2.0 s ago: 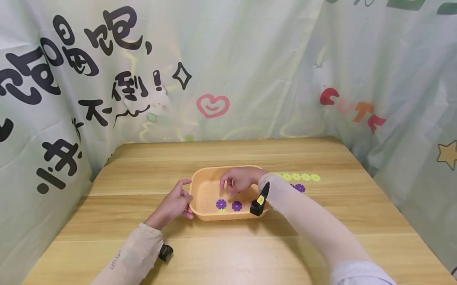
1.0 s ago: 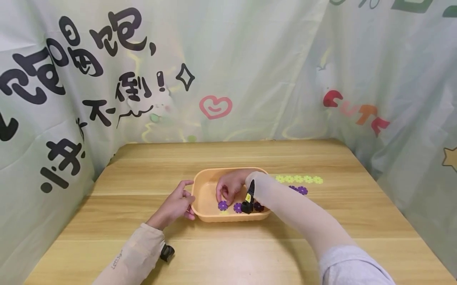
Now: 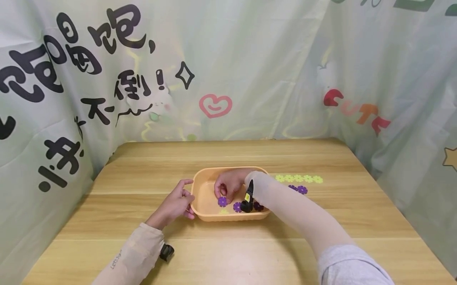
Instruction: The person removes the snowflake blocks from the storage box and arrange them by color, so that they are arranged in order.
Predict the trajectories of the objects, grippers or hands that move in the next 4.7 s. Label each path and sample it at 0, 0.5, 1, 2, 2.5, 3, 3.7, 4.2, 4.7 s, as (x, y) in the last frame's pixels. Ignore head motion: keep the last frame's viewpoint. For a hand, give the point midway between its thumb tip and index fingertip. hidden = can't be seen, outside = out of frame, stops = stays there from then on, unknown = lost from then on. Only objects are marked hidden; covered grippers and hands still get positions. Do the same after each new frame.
purple snowflake block: (223, 202) (224, 201) (227, 190) (250, 174) (269, 170) (288, 172) (307, 182) (312, 188) (313, 189)
right hand: (228, 202) (231, 201) (229, 194) (252, 177) (272, 172) (291, 175) (311, 184) (316, 190) (316, 193)

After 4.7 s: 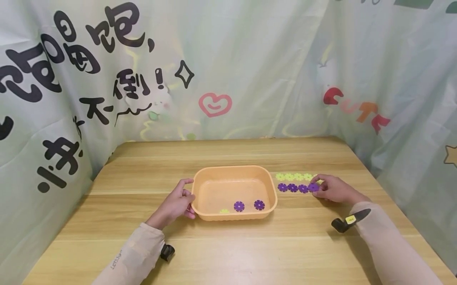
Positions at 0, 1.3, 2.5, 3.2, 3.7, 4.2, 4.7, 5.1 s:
purple snowflake block: (239, 207) (239, 207) (239, 207) (239, 207) (239, 207) (230, 197) (229, 194) (230, 192)
right hand: (316, 191) (306, 181) (258, 178) (245, 191) (240, 199) (234, 196) stops

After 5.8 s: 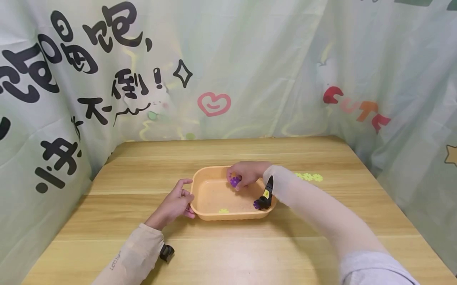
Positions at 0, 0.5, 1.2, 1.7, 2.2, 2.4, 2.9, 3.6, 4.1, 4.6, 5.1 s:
purple snowflake block: (236, 180) (248, 176) (267, 171) (281, 171) (304, 174) (311, 176) (319, 182) (322, 185) stops
right hand: (238, 188) (249, 182) (268, 175) (282, 175) (305, 177) (311, 179) (321, 184) (324, 186) (322, 189) stops

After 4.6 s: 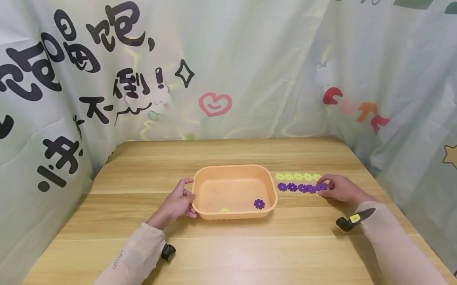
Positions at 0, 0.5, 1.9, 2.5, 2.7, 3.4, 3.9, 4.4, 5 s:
right hand: (322, 190) (322, 190) (324, 192) (323, 190) (320, 186) (295, 176) (274, 179) (260, 189) (262, 199)

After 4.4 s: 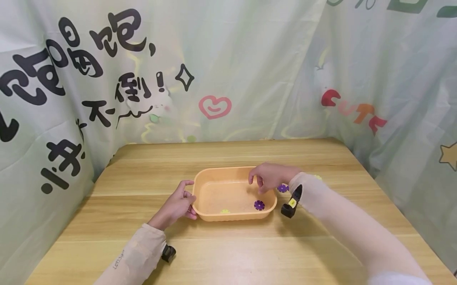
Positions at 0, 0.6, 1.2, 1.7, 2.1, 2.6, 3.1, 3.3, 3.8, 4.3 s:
dark purple snowflake block: (259, 205) (259, 206) (252, 199) (252, 198) (234, 192) (233, 191) (234, 192) (234, 191) (236, 190) (242, 183)
right hand: (260, 190) (261, 200) (256, 193) (258, 191) (244, 188) (236, 191) (239, 193) (240, 193) (243, 191) (244, 186)

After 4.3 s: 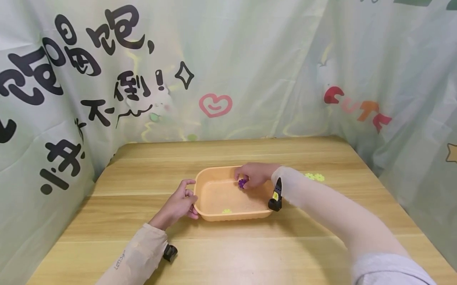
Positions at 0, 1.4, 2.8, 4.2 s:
dark purple snowflake block: (243, 183) (277, 169) (335, 185) (334, 188)
right hand: (245, 185) (279, 172) (338, 186) (336, 190)

